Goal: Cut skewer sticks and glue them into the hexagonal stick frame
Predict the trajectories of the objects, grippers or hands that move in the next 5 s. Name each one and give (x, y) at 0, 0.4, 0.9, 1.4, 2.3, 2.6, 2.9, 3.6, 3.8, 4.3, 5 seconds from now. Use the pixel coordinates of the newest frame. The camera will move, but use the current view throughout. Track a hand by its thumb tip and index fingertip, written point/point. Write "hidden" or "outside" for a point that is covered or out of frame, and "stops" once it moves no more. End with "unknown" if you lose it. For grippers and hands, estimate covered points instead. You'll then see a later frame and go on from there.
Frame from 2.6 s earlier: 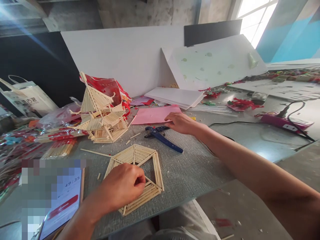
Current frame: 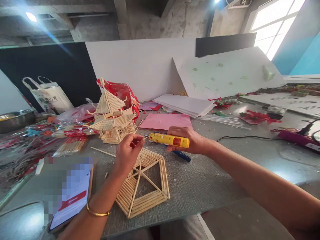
yellow hot glue gun: (171, 140) (171, 141) (170, 140) (169, 140) (166, 153) (166, 154) (166, 154) (165, 153) (167, 140) (180, 121) (179, 124)
short wooden skewer piece: (142, 151) (141, 152) (141, 152) (141, 150) (136, 138) (136, 139) (136, 138) (136, 139) (139, 143) (149, 181) (151, 187)
left hand: (144, 141)/(142, 140) (144, 141)/(143, 140) (145, 141)/(143, 141) (144, 140)/(141, 139) (132, 134)/(132, 135) (132, 134)/(132, 135) (132, 135)/(131, 136) (133, 136)/(132, 137) (138, 139)/(136, 140) (153, 181)/(153, 182) (148, 187)/(150, 192)
right hand: (167, 150)/(170, 143) (167, 151)/(171, 144) (167, 151)/(170, 144) (166, 148)/(169, 143) (166, 148)/(167, 148) (166, 148)/(167, 149) (166, 148)/(167, 149) (166, 148)/(168, 149) (169, 137)/(171, 136) (176, 125)/(183, 123) (175, 128)/(181, 126)

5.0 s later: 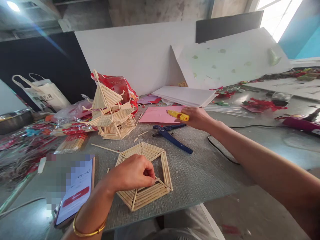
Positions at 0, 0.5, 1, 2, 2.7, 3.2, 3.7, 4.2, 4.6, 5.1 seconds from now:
short wooden skewer piece: (154, 181) hidden hidden hidden hidden hidden hidden hidden hidden (147, 187)
left hand: (151, 181)/(153, 186) (149, 181)/(154, 188) (151, 182)/(154, 187) (151, 182)/(153, 187) (151, 181)/(154, 187) (151, 182)/(154, 186) (152, 182)/(155, 187) (152, 181)/(154, 184) (149, 182)/(152, 187) (151, 174)/(152, 180)

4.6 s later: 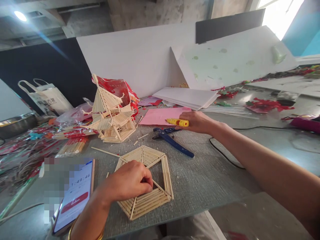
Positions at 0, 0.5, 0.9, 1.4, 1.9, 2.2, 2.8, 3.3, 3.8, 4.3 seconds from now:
short wooden skewer piece: (143, 136) (143, 136) (143, 136) (143, 148) (142, 164) (149, 186) (150, 190) stops
left hand: (148, 188)/(152, 193) (150, 180)/(151, 185) (129, 143)/(130, 141) (144, 135)/(145, 135) (143, 162)/(146, 161) (143, 188)/(148, 190) (147, 190)/(151, 192) (146, 189)/(151, 194) stops
right hand: (176, 129)/(183, 125) (177, 126)/(183, 123) (181, 123)/(187, 120) (179, 124)/(184, 122) (179, 125)/(184, 123) (179, 127)/(184, 125) (179, 128)/(183, 125) (179, 128)/(183, 125) (179, 128)/(183, 125) (181, 127)/(186, 124)

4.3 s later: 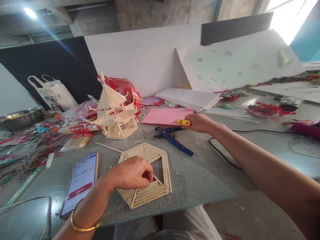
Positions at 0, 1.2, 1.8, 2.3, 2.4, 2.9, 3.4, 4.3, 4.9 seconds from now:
yellow hot glue gun: (183, 122) (195, 116) (206, 125) stops
blue-handled cutters: (171, 138) (171, 138) (171, 138) (169, 137) (169, 135) (163, 131) (161, 133) (158, 134) (158, 135)
short wooden skewer piece: (151, 182) (152, 182) (155, 143) (146, 141) (145, 141) (141, 131) (139, 129) (137, 131) (137, 130)
left hand: (146, 183)/(151, 187) (146, 182)/(151, 186) (156, 145)/(155, 145) (147, 140)/(146, 139) (146, 139)/(145, 138) (140, 135)/(139, 135) stops
right hand: (183, 127)/(187, 124) (200, 120)/(199, 118) (197, 122)/(196, 116) (176, 145)/(177, 137) (177, 142)/(177, 137) (174, 139)/(169, 132) (171, 143)/(167, 138) stops

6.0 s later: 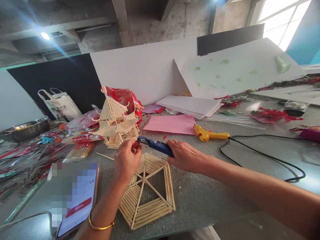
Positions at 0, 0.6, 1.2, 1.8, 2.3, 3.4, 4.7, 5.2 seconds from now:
blue-handled cutters: (158, 146) (157, 146) (156, 146) (156, 145) (157, 143) (154, 144) stops
left hand: (138, 146)/(138, 145) (138, 145)/(138, 145) (137, 144)/(138, 144) (137, 143)/(137, 143) (137, 143)/(136, 143) (130, 142)/(129, 139) (133, 140)/(133, 138) (135, 139)/(135, 138)
right hand: (170, 155)/(169, 152) (168, 156)/(169, 154) (165, 154)/(169, 152) (166, 154)/(168, 152) (165, 151)/(169, 154) (163, 154)/(163, 147) (160, 154)/(163, 149) (160, 154)/(163, 152)

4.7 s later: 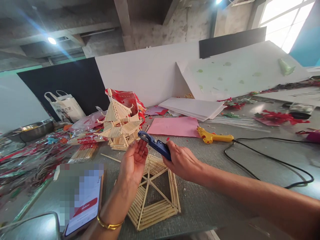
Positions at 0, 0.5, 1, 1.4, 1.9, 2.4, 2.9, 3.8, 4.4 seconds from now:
blue-handled cutters: (158, 145) (158, 146) (159, 145) (164, 152) (166, 150) (169, 139) (167, 141) (171, 146) (171, 146)
short wooden skewer piece: (139, 141) (140, 140) (137, 141) (139, 136) (140, 139) (131, 136) (144, 147) (158, 190) (158, 191)
left hand: (138, 141)/(138, 140) (140, 141)/(139, 140) (142, 139)/(139, 141) (140, 139)/(136, 140) (141, 142)/(139, 141) (134, 138)/(130, 137) (146, 147)/(148, 147) (156, 194)/(158, 196) (153, 192)/(156, 197)
right hand: (165, 156)/(167, 151) (164, 156)/(167, 154) (163, 153)/(169, 158) (161, 162)/(170, 171) (164, 162)/(174, 168) (171, 145)/(175, 142) (163, 146)/(171, 138) unknown

